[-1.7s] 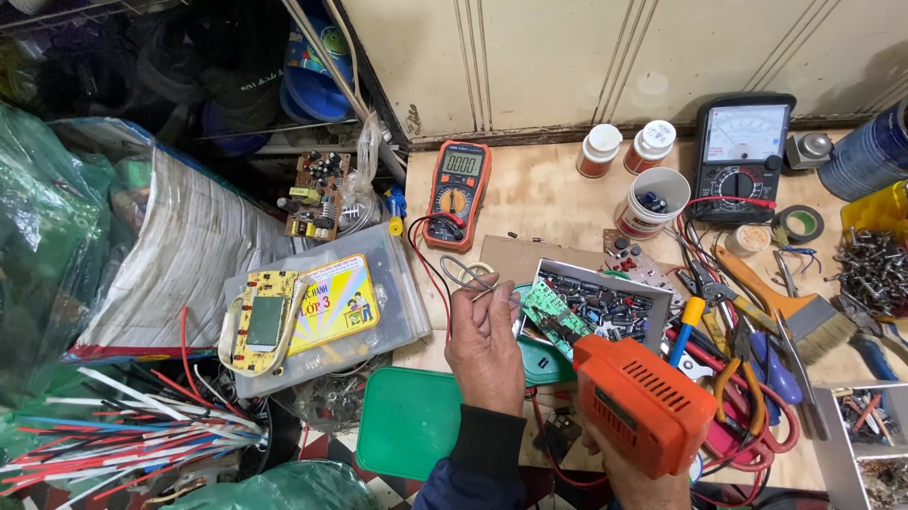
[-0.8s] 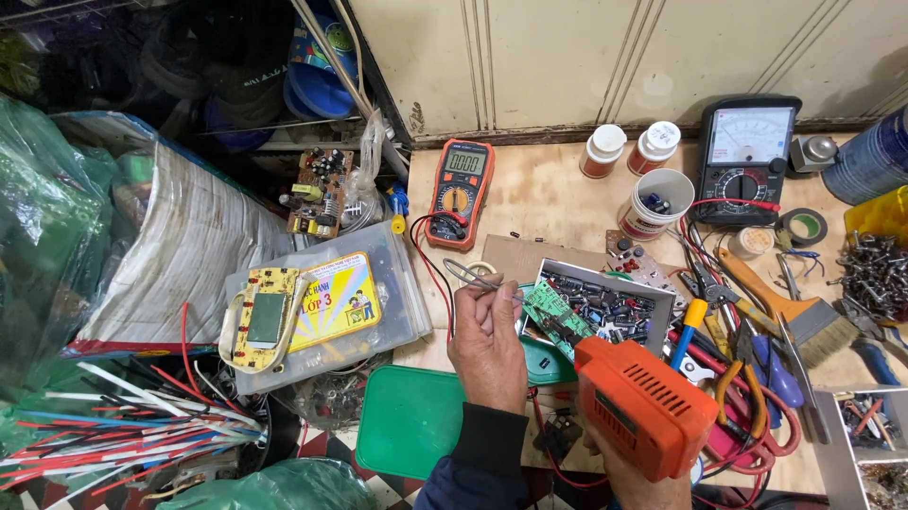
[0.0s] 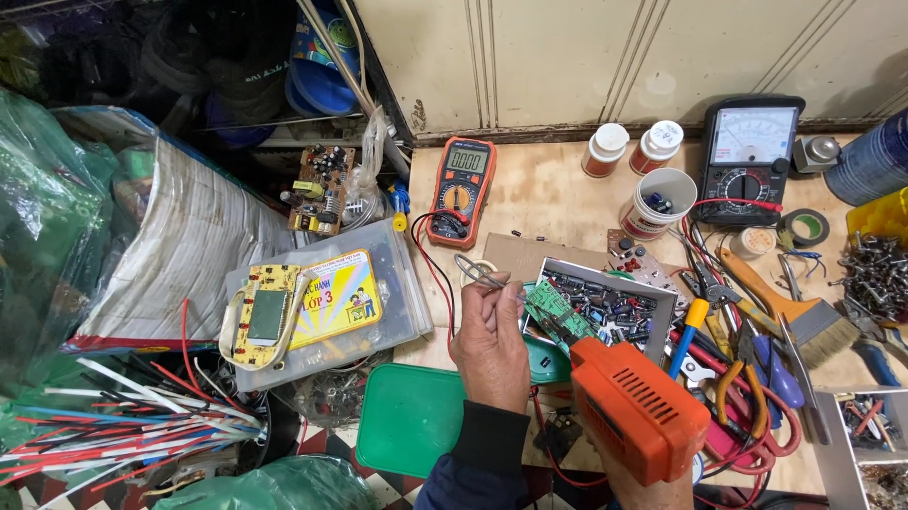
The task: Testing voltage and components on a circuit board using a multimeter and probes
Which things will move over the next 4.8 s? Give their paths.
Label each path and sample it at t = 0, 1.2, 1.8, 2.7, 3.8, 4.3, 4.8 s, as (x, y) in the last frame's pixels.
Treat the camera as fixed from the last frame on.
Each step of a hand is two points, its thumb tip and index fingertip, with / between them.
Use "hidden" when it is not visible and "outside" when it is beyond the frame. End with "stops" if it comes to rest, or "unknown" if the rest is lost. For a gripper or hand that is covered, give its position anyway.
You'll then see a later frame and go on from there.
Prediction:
orange soldering gun: (636, 404) (634, 403) (698, 426) (885, 424) (795, 401) (670, 393) (643, 371)
looped solder wire: (477, 273) (495, 278) (511, 280) (519, 283) (490, 289) (502, 295) (496, 295)
left hand: (513, 294)/(507, 280) (527, 298)/(519, 294) (529, 300)/(520, 296) (530, 308)/(523, 301) (516, 306)/(509, 298) (528, 306)/(518, 303) (524, 307)/(520, 294)
right hand: (582, 407)/(599, 371) (582, 411)/(599, 370) (623, 418)/(682, 378) (870, 467)/outside (694, 398)/(695, 375) (596, 411)/(624, 353) (575, 398)/(601, 370)

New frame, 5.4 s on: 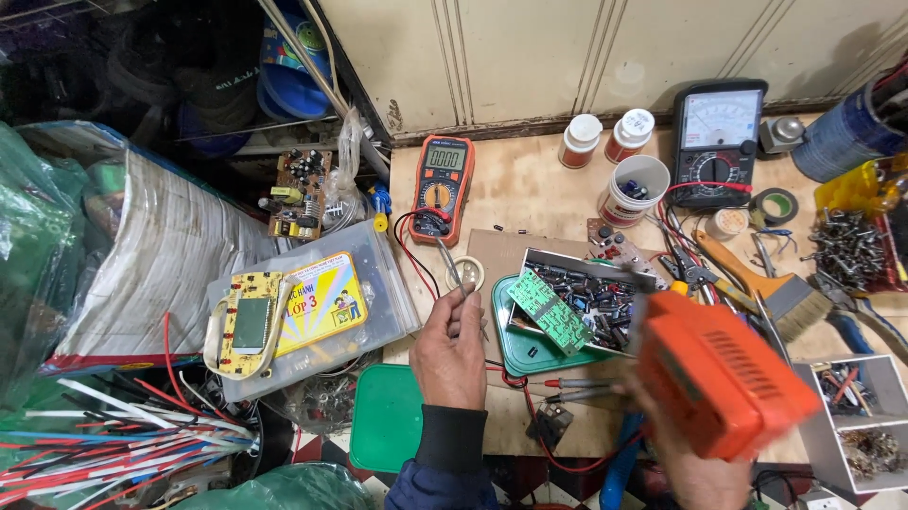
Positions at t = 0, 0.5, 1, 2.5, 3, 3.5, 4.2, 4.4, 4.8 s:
orange soldering gun: (717, 375) (895, 445) (676, 382) (662, 374) (623, 372) (623, 372) (629, 377) stops
looped solder wire: (450, 265) (465, 277) (467, 265) (467, 256) (463, 262) (452, 263) stops
left hand: (476, 304)/(473, 290) (482, 301)/(476, 272) (487, 277)/(486, 263) (504, 280)/(498, 274) (498, 282)/(494, 267) (487, 275)/(488, 266) stops
right hand: (628, 386)/(699, 319) (785, 438)/(826, 405) (617, 409)/(647, 351) (606, 401)/(623, 377) (580, 396)/(570, 343) (587, 407)/(585, 360) (580, 399)/(616, 355) (586, 410)/(609, 373) (589, 416)/(599, 376)

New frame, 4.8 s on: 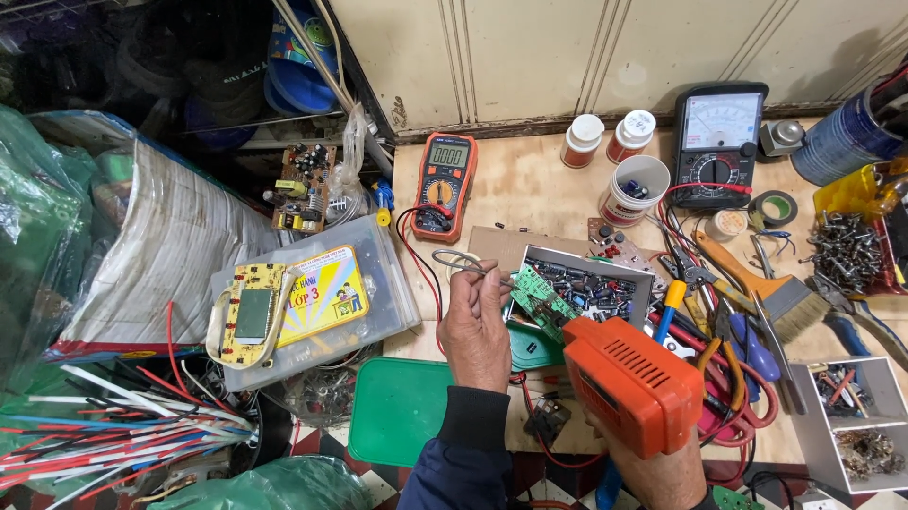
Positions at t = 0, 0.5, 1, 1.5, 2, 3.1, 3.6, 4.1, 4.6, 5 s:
orange soldering gun: (630, 381) (629, 367) (628, 367) (623, 364) (625, 355) (637, 361) outside (864, 412) (856, 393) (876, 410)
looped solder wire: (458, 261) (483, 257) (486, 254) (491, 255) (502, 260) (505, 261) (512, 281) (536, 292) (534, 284) (518, 283)
left hand: (493, 273)/(494, 264) (512, 280)/(504, 281) (514, 280)/(508, 277) (515, 273)/(511, 271) (524, 281)/(515, 288) (524, 279)/(507, 292) (503, 290)/(497, 279) (522, 282)/(519, 278) (531, 281)/(516, 279) (518, 284)/(512, 278)
right hand: (592, 414)/(603, 375) (583, 392)/(574, 337) (590, 404)/(593, 356) (582, 386)/(568, 334) (586, 388)/(567, 336) (592, 386)/(580, 333) outside (884, 473)/outside (856, 450)/outside outside

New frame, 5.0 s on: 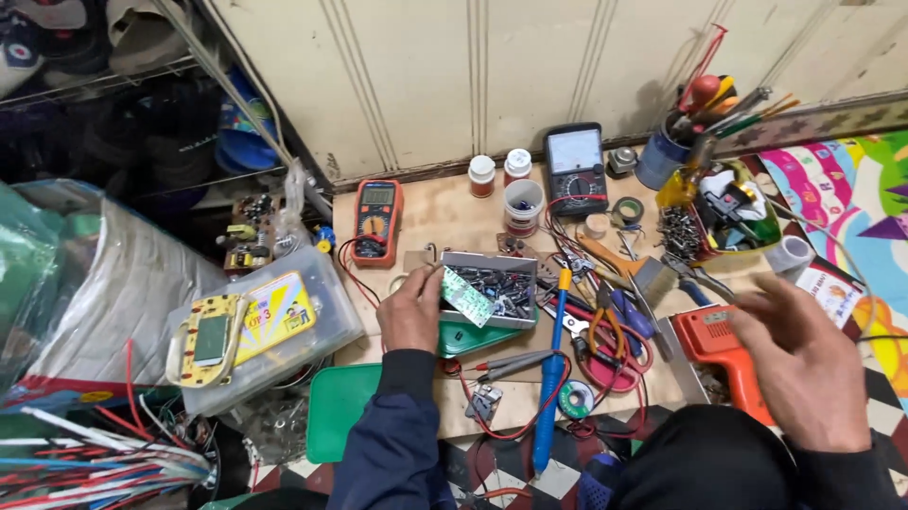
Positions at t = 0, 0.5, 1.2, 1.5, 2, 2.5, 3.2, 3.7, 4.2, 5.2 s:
looped solder wire: (430, 254) (402, 249) (358, 356) (344, 390) (354, 408) stops
small green and brown circuit board: (465, 297) (453, 288) (460, 275) (474, 251) (519, 261) (546, 349) (516, 355) (521, 358) (517, 359) (518, 366)
tiny black capacitor: (458, 336) (458, 336) (458, 336) (458, 336) (458, 336) (460, 338) (463, 344) (457, 341) (453, 336) (485, 345)
left hand: (441, 275)/(436, 271) (435, 271)/(431, 267) (350, 336)/(345, 343) (344, 422)/(342, 414) (419, 361)/(414, 351) (458, 343)/(455, 339) (463, 367)/(458, 340) (446, 357)/(447, 335) (441, 351)/(448, 340) (481, 362)/(482, 347)
right hand: (735, 325)/(758, 277) (453, 312)/(465, 272) (468, 302)/(475, 264) (471, 284)/(482, 233) (522, 302)/(526, 260) (571, 343)/(546, 321) (557, 361)/(513, 347) (558, 361)/(517, 344) (552, 358)/(515, 344) (549, 365)/(516, 352)

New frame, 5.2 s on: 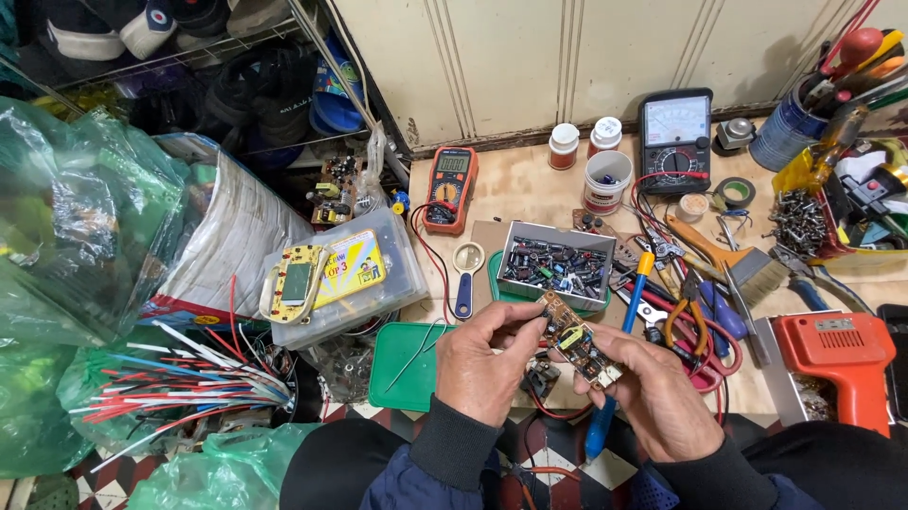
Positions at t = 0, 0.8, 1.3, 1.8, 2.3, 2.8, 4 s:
small green and brown circuit board: (579, 341) (573, 352) (573, 353) (571, 354) (568, 357) (562, 358) (571, 359)
tiny black capacitor: (545, 313) (536, 323) (536, 323) (535, 326) (534, 331) (533, 331) hidden
left hand: (539, 329)/(541, 314) (530, 336)/(530, 322) (527, 335)/(528, 322) (526, 335)/(526, 324) (522, 341)/(525, 326) (524, 343)/(523, 333) (518, 340)/(517, 330)
right hand: (612, 343)/(578, 327) (597, 350)/(569, 344) (595, 350)/(569, 345) (592, 352)/(567, 346) (589, 353)/(564, 351) (583, 362)/(563, 354) (595, 349)/(571, 347)

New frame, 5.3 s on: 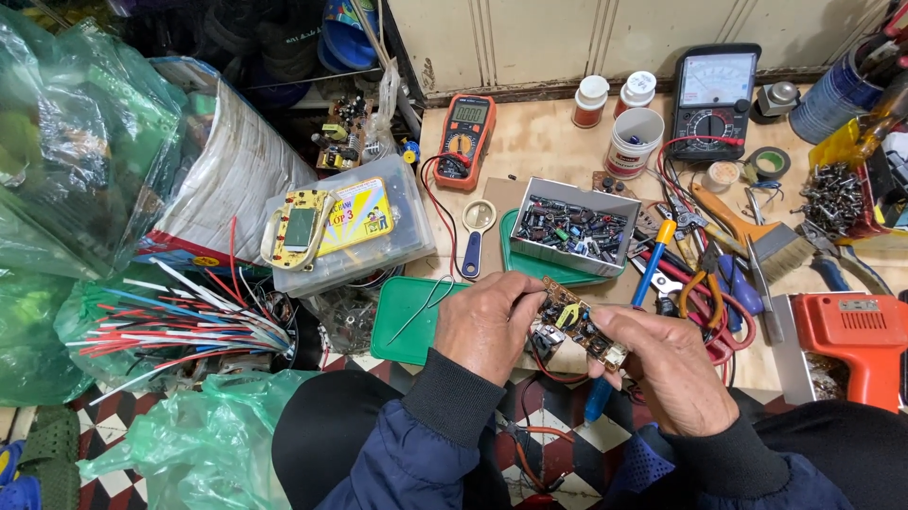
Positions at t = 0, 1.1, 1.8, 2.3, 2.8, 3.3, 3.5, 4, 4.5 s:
small green and brown circuit board: (582, 324) (581, 326) (579, 327) (560, 323) (544, 338) (546, 343) (541, 338) (533, 321) (544, 324)
tiny black capacitor: hidden hidden hidden hidden hidden (554, 327) (594, 308) (582, 312) (590, 313)
left hand: (535, 299)/(535, 291) (535, 300)/(541, 289) (532, 301)/(533, 288) (557, 330)/(565, 317) (551, 336)/(556, 327) (542, 335)/(552, 322) (541, 345)/(550, 311) (573, 348)/(562, 326) (589, 353)/(575, 334)
right hand: (607, 319)/(579, 317) (609, 315)/(579, 317) (606, 318)/(572, 310) (592, 337)/(564, 318) (582, 342)/(577, 315) (561, 344)/(556, 319) (608, 320)/(610, 307) (617, 310)/(604, 295) (611, 318)/(603, 322)

